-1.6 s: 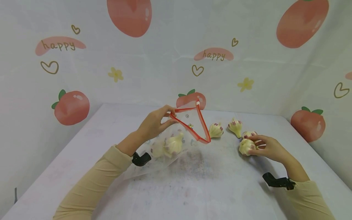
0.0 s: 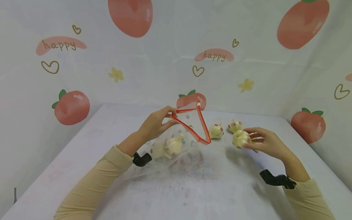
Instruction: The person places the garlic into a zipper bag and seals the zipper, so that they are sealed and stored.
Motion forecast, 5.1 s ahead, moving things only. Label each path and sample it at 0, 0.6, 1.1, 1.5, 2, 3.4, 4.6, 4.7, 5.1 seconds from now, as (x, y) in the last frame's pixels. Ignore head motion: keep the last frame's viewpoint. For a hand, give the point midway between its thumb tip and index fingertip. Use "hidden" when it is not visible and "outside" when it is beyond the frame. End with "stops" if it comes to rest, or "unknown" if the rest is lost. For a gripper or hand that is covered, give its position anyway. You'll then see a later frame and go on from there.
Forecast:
garlic bulb: (241, 139) (239, 132) (237, 130) (233, 128) (227, 127) (211, 127) (200, 128) (199, 128) (197, 131)
right hand: (244, 140) (243, 133) (241, 130) (238, 128) (231, 127) (214, 128) (202, 128) (200, 129) (198, 131)

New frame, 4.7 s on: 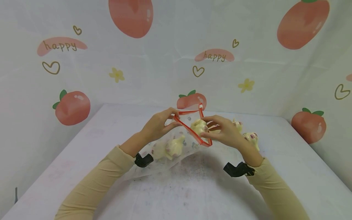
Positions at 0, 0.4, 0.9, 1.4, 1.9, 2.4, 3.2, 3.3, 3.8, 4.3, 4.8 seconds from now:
clear zipper bag with red seal: (173, 144) (173, 144) (173, 144) (173, 144) (173, 144) (173, 144) (172, 143) (172, 143) (171, 140) stops
garlic bulb: (199, 128) (197, 131) (194, 133) (192, 135) (185, 145) (185, 145) (185, 145) (185, 145) (182, 141) (178, 140) (175, 142)
left hand: (178, 122) (178, 122) (178, 122) (179, 122) (179, 121) (178, 122) (176, 121) (176, 121) (172, 116) stops
right hand: (200, 129) (198, 131) (197, 132) (195, 134) (194, 134) (198, 134) (220, 131) (224, 130) (235, 129) (246, 127) (250, 130)

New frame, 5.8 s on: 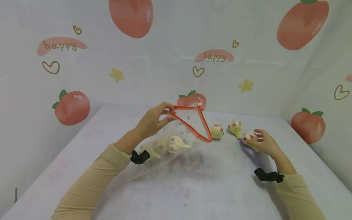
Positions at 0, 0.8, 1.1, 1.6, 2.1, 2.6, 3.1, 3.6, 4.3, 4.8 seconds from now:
garlic bulb: (250, 140) (251, 140) (251, 140) (251, 136) (250, 131) (246, 128) (242, 127) (237, 126) (231, 124) (226, 124)
right hand: (249, 136) (249, 137) (249, 137) (251, 132) (248, 129) (245, 127) (241, 124) (237, 124) (230, 123) (226, 123)

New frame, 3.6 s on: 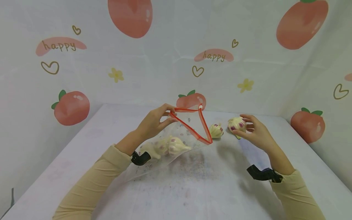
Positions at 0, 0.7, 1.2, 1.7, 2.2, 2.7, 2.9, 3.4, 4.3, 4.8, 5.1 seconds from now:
garlic bulb: (237, 125) (231, 124) (226, 124) (222, 124) (219, 124) (214, 125) (212, 126) (208, 127) (203, 127) (200, 129) (199, 129)
right hand: (236, 123) (230, 123) (226, 123) (222, 123) (218, 124) (213, 125) (211, 126) (207, 127) (201, 129) (198, 129) (198, 129)

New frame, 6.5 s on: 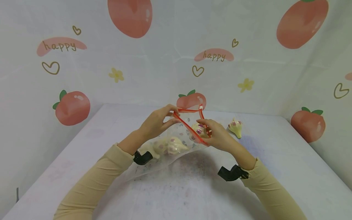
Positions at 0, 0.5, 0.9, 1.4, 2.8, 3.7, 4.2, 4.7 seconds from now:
garlic bulb: (197, 131) (191, 140) stops
right hand: (198, 130) (196, 132) (197, 131) (210, 126) (235, 122) (236, 124) stops

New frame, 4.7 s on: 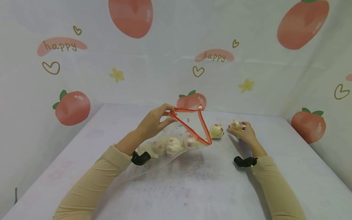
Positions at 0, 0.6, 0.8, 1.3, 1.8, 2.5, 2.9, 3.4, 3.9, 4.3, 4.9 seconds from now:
garlic bulb: (235, 127) (235, 127) (235, 127) (233, 126) (234, 125) (236, 121) (235, 118) (231, 117) (228, 116) (226, 116) (222, 116)
right hand: (237, 126) (236, 127) (236, 127) (236, 129) (236, 129) (239, 124) (237, 121) (234, 120) (231, 119) (229, 119) (226, 119)

